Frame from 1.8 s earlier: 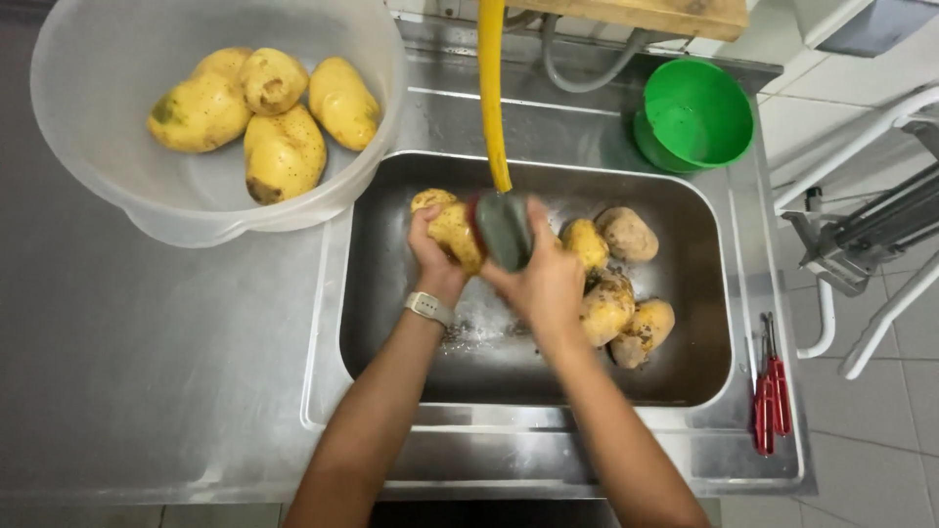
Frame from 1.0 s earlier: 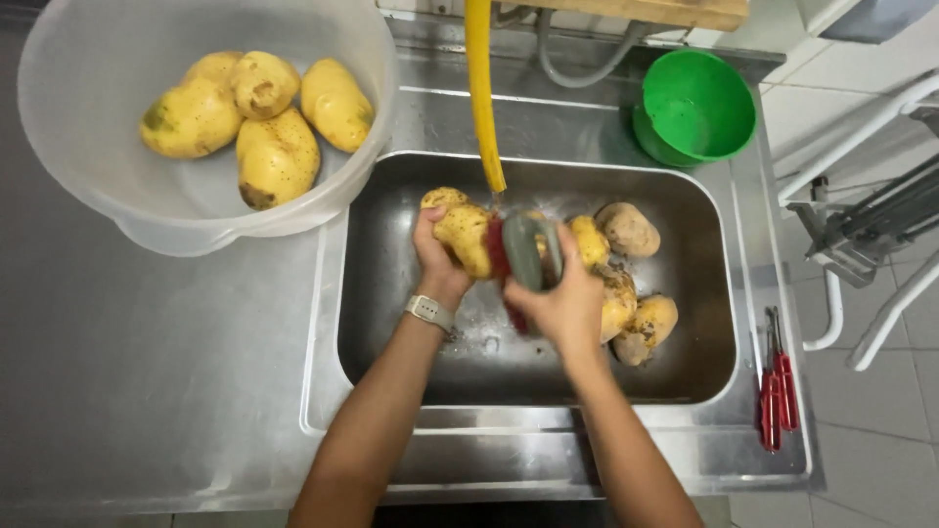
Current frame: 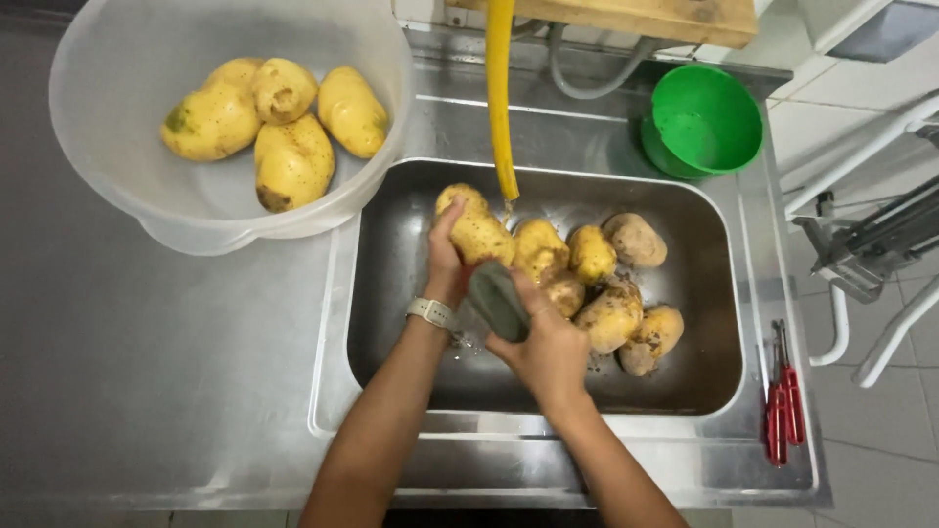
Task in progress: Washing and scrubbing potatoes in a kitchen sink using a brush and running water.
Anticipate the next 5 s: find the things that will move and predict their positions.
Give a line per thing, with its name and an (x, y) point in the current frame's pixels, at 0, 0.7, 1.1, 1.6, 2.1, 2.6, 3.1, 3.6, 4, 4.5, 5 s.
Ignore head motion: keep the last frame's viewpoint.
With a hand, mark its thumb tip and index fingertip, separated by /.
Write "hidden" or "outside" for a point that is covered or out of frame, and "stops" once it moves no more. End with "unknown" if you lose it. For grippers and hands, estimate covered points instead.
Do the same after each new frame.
large yellow potato: (475, 227) (487, 262) (484, 258) (489, 274) (489, 278) (488, 276) (485, 260) (475, 248) (485, 253) (477, 248) (461, 237)
grey scrub brush with red bristles: (497, 301) (510, 205) (539, 251) (540, 259) (540, 261) (545, 255) (547, 265) (529, 270) (523, 258) (508, 243) (495, 274)
left hand: (470, 198)/(477, 198) (476, 192)/(511, 214) (478, 205)/(503, 228) (508, 213)/(522, 248) (507, 219)/(522, 255) (508, 219)/(523, 244) (484, 206)/(507, 224) (478, 198)/(485, 197) (489, 202)/(486, 216) (466, 201)/(474, 208) (422, 203)/(450, 207)
right hand: (487, 332)/(511, 270) (502, 248)/(528, 169) (526, 287)/(557, 218) (526, 290)/(562, 230) (526, 295)/(564, 234) (530, 285)/(575, 228) (528, 279)/(582, 229) (508, 303)/(559, 239) (501, 292)/(550, 232) (492, 282)/(531, 220) (477, 307)/(513, 254)

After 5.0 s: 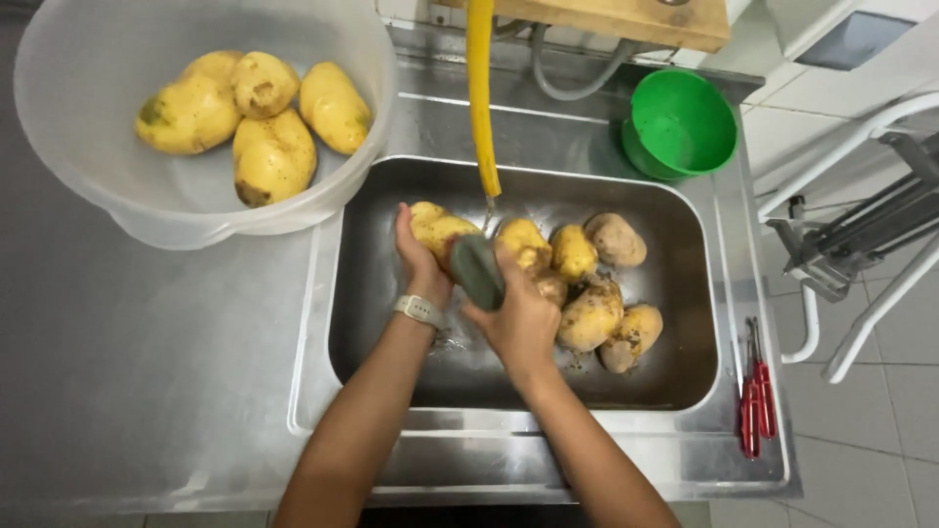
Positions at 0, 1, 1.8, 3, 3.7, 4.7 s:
large yellow potato: (443, 235) (450, 232) (463, 233) (476, 234) (478, 236) (462, 218)
grey scrub brush with red bristles: (477, 271) (500, 275) (538, 232) (509, 216) (521, 214) (495, 242)
left hand: (404, 200)/(433, 205) (401, 198)/(437, 199) (420, 188)/(456, 190) (471, 197)/(467, 201) (478, 204)/(467, 201) (458, 199)/(475, 199)
right hand: (459, 304)/(495, 252) (491, 313)/(523, 256) (516, 264)/(563, 208) (491, 249)/(529, 183) (502, 246)/(548, 184) (474, 276)/(522, 218)

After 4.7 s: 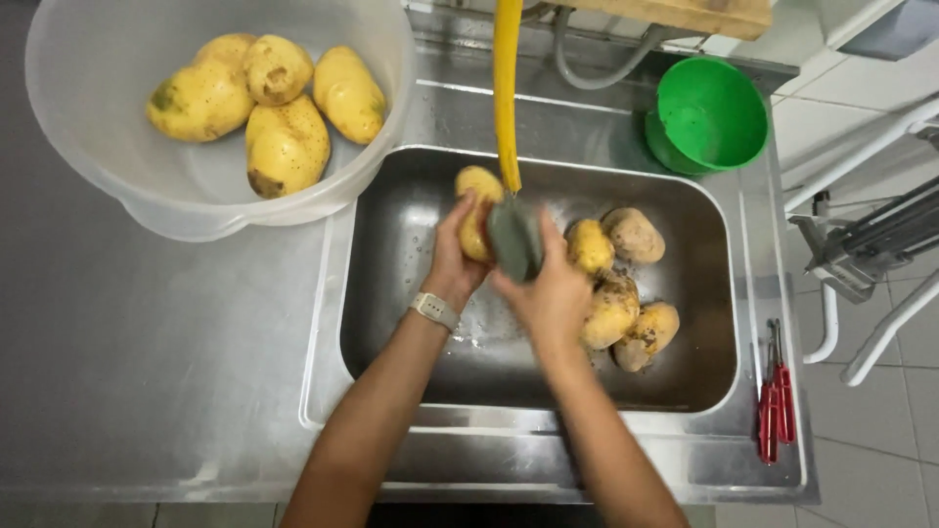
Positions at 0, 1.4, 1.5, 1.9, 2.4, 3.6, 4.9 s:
large yellow potato: (478, 213) (495, 233) (482, 229) (485, 223) (476, 213) (473, 195) (462, 221)
grey scrub brush with red bristles: (514, 239) (566, 224) (549, 224) (535, 278) (514, 285) (535, 288) (489, 254)
left hand: (475, 193)/(492, 193) (497, 273)/(502, 207) (483, 265)/(490, 206) (474, 260)/(494, 204) (466, 248)/(482, 188) (493, 229)/(465, 155) (474, 198)/(482, 209)
right hand: (491, 273)/(541, 215) (542, 249)/(602, 178) (526, 257)/(580, 182) (518, 309)/(565, 249) (498, 322)/(530, 259) (515, 319)/(560, 262) (473, 289)/(516, 230)

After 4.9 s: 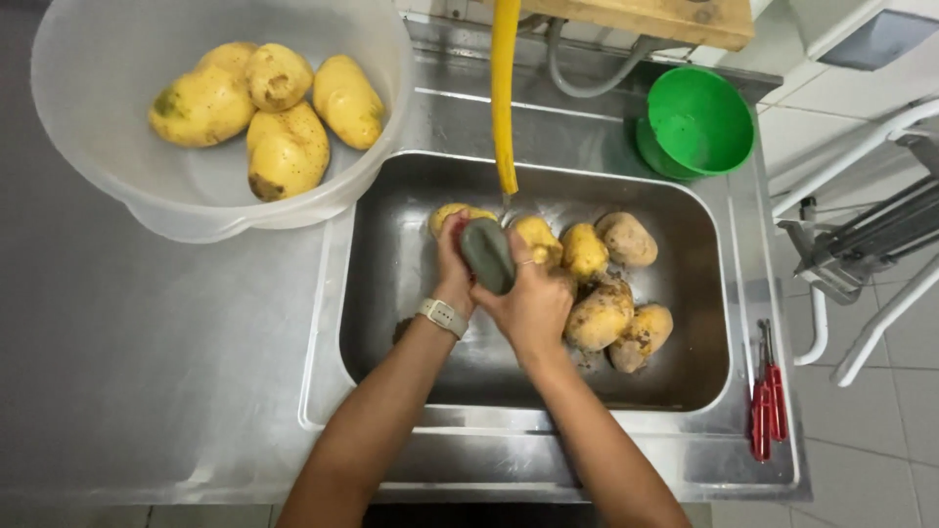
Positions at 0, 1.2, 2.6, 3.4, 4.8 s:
large yellow potato: (459, 223) (468, 227) (488, 226) (475, 218) (481, 209)
grey scrub brush with red bristles: (486, 255) (528, 230) (540, 219) (534, 227) (539, 253)
left hand: (471, 201)/(479, 212) (482, 207)/(479, 216) (476, 204)/(510, 213) (489, 200)/(482, 207) (463, 192)/(487, 196)
right hand: (470, 290)/(513, 232) (509, 261)/(555, 211) (507, 243)/(572, 195) (525, 258)/(559, 210) (521, 263)/(565, 212)

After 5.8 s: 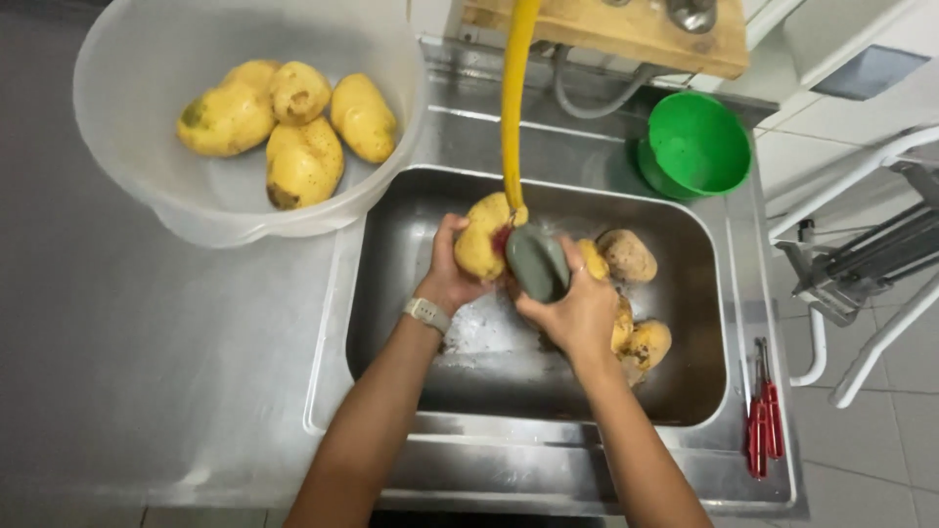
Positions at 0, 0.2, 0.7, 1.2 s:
large yellow potato: (487, 235) (490, 233) (487, 232) (502, 252)
left hand: (472, 217)/(508, 223) (469, 216)/(504, 231) (471, 214)/(500, 226) (498, 230)/(518, 243)
right hand: (512, 294)/(558, 234) (534, 297)/(567, 244) (530, 304)/(561, 250) (539, 295)/(565, 237)

